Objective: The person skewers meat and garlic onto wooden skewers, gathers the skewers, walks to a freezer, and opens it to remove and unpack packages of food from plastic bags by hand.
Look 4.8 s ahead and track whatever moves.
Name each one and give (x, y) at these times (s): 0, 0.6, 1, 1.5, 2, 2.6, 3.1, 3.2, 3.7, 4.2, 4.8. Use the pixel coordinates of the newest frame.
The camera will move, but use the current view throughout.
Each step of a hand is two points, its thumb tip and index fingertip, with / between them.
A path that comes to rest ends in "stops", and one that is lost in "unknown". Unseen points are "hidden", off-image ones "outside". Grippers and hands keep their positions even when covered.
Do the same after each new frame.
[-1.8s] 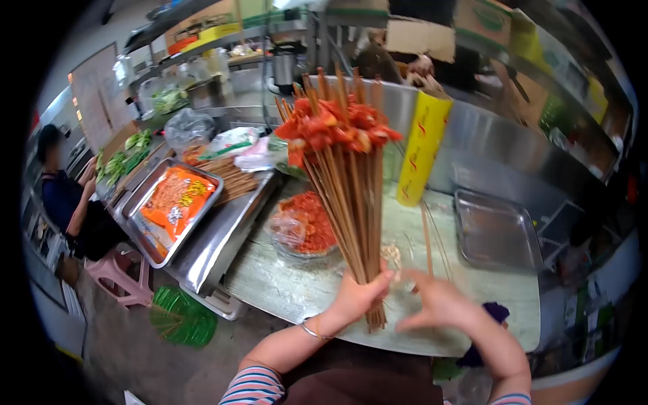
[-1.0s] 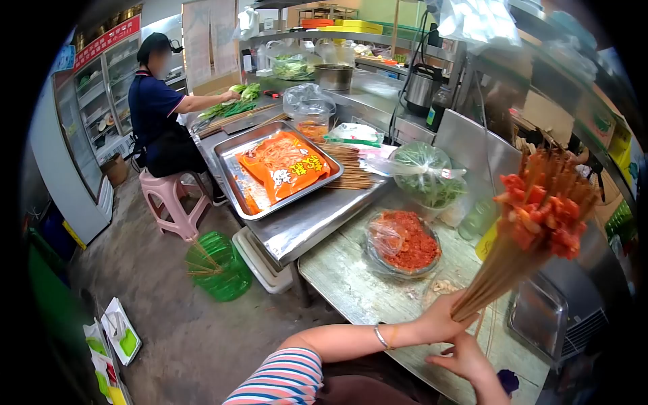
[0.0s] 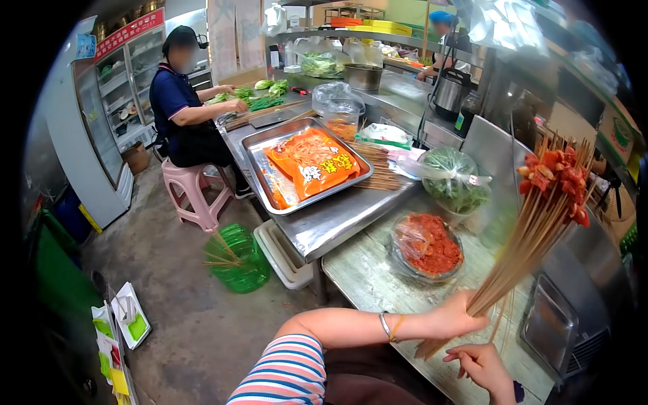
bundle of meat skewers: (518, 248) (538, 287) (443, 242) (483, 213) (441, 220) (521, 284) hidden hidden hidden hidden hidden
left hand: (485, 319)/(484, 311) (485, 337)/(488, 324) (488, 290)/(484, 293) (489, 281)/(479, 273) (440, 261)/(438, 256) (516, 270)/(517, 265) unknown
right hand: (460, 354)/(451, 352) (433, 375)/(437, 347) (464, 351)/(478, 334) (481, 398)/(491, 381) (475, 400)/(482, 383) outside unknown

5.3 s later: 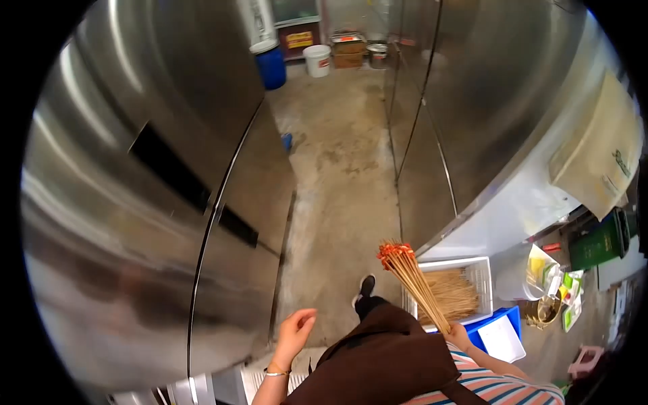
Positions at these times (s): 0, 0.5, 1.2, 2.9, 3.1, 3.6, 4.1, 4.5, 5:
bundle of meat skewers: (415, 286) (358, 138) (356, 95) (436, 183) (437, 189) (437, 189) hidden hidden hidden
steel upright freezer door: (425, 197) (425, 197) (421, 193) (359, 269) (363, 272) (362, 273) (390, 241) (396, 238) (387, 233)
left hand: (313, 319)/(313, 311) (374, 153)/(371, 159) (337, 99)/(339, 100) (432, 191)/(430, 190) (407, 192)/(419, 189) (363, 156)/(363, 159) (361, 133)/(361, 135) (364, 129)/(365, 133) outside
right hand: (435, 335)/(440, 331) (361, 170)/(369, 171) (417, 124)/(422, 122) (314, 210)/(329, 223) (308, 207)/(325, 219) (307, 213)/(326, 228) (332, 186)/(340, 201) (344, 176)/(350, 189) (347, 177)/(354, 188)

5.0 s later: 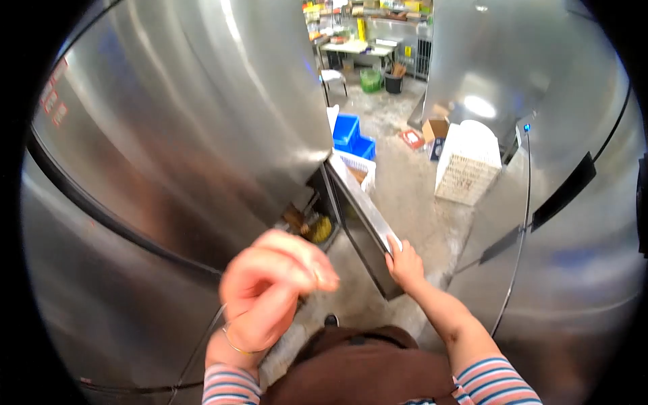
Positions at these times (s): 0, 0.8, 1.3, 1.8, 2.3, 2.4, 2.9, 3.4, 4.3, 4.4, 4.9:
steel upright freezer door: (364, 233) (368, 237) (343, 238) (316, 238) (304, 243) (296, 246) hidden hidden hidden hidden hidden
left hand: (308, 277)/(300, 283) outside unknown

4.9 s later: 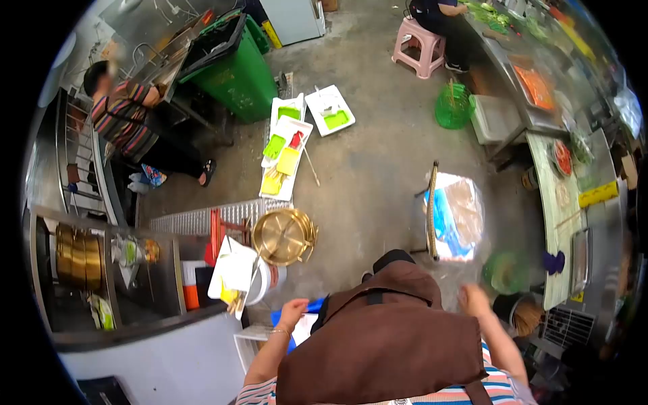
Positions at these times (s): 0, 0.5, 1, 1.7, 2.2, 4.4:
left hand: (305, 305)/(308, 302) (318, 202)/(323, 199) (329, 103)/(333, 102) (340, 14)/(342, 15) outside outside
right hand: (459, 297)/(461, 288) (451, 155)/(451, 153) (436, 90)/(436, 92) (385, 7)/(386, 9) (408, 5)/(409, 9) outside

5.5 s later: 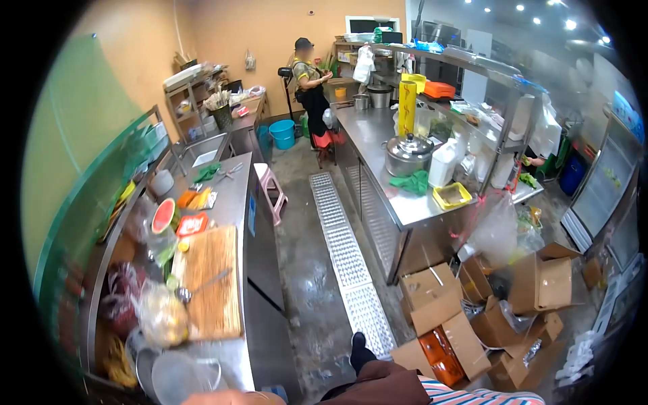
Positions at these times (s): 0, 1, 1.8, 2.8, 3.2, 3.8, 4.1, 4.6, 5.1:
steel counter fridge door: (349, 172) (330, 130) (317, 129) (332, 151) stops
left hand: outside (285, 155)/(288, 155) (301, 152)/(298, 147) (293, 171)/(293, 175) (343, 168)/(346, 165) (357, 186)/(364, 180) (353, 178)/(359, 173) stops
right hand: (434, 383)/(436, 387) (355, 171)/(368, 170) (322, 191)/(333, 200) (326, 192)/(324, 200) (332, 191)/(335, 193) (334, 195)/(335, 195) (364, 168)/(368, 166) (387, 164)/(391, 163) (386, 165)/(388, 164)

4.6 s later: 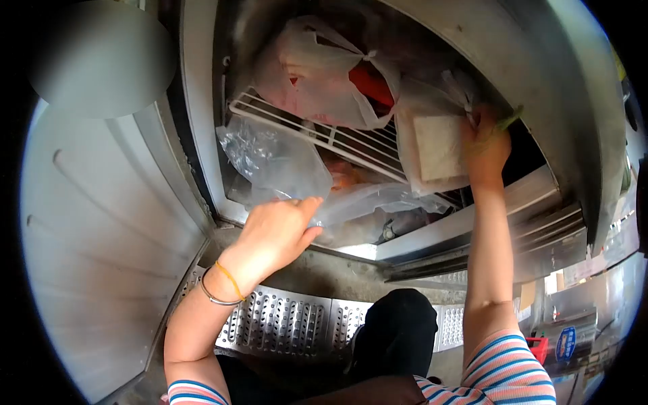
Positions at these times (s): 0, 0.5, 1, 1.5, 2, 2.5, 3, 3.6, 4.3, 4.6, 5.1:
white plastic bag with pale block of food: (435, 142) (439, 144) (336, 283) (260, 305) stops
translucent plastic bag of pink meat: hidden (437, 80) (437, 80) (437, 80) (412, 89) (333, 299) (327, 312) (317, 305) stops
left hand: (312, 233)/(315, 206) (341, 245)/(348, 223) (297, 250)/(325, 253) (256, 295)/(248, 279) (256, 290)/(253, 274) (269, 256)/(298, 265) (274, 296)/(268, 271) (284, 299)/(287, 287) (276, 305)/(278, 296) (281, 307)/(282, 297) (281, 308)/(282, 299)
right hand: (465, 116)/(478, 108) (458, 117)/(461, 114) (366, 339)/(397, 335) (392, 189)/(401, 169) (407, 50)/(419, 45) (358, 329)/(360, 307) (336, 317)/(334, 298) (476, 128)/(492, 121) (487, 115)/(496, 113) (488, 108)/(493, 107) (491, 95)/(492, 95)

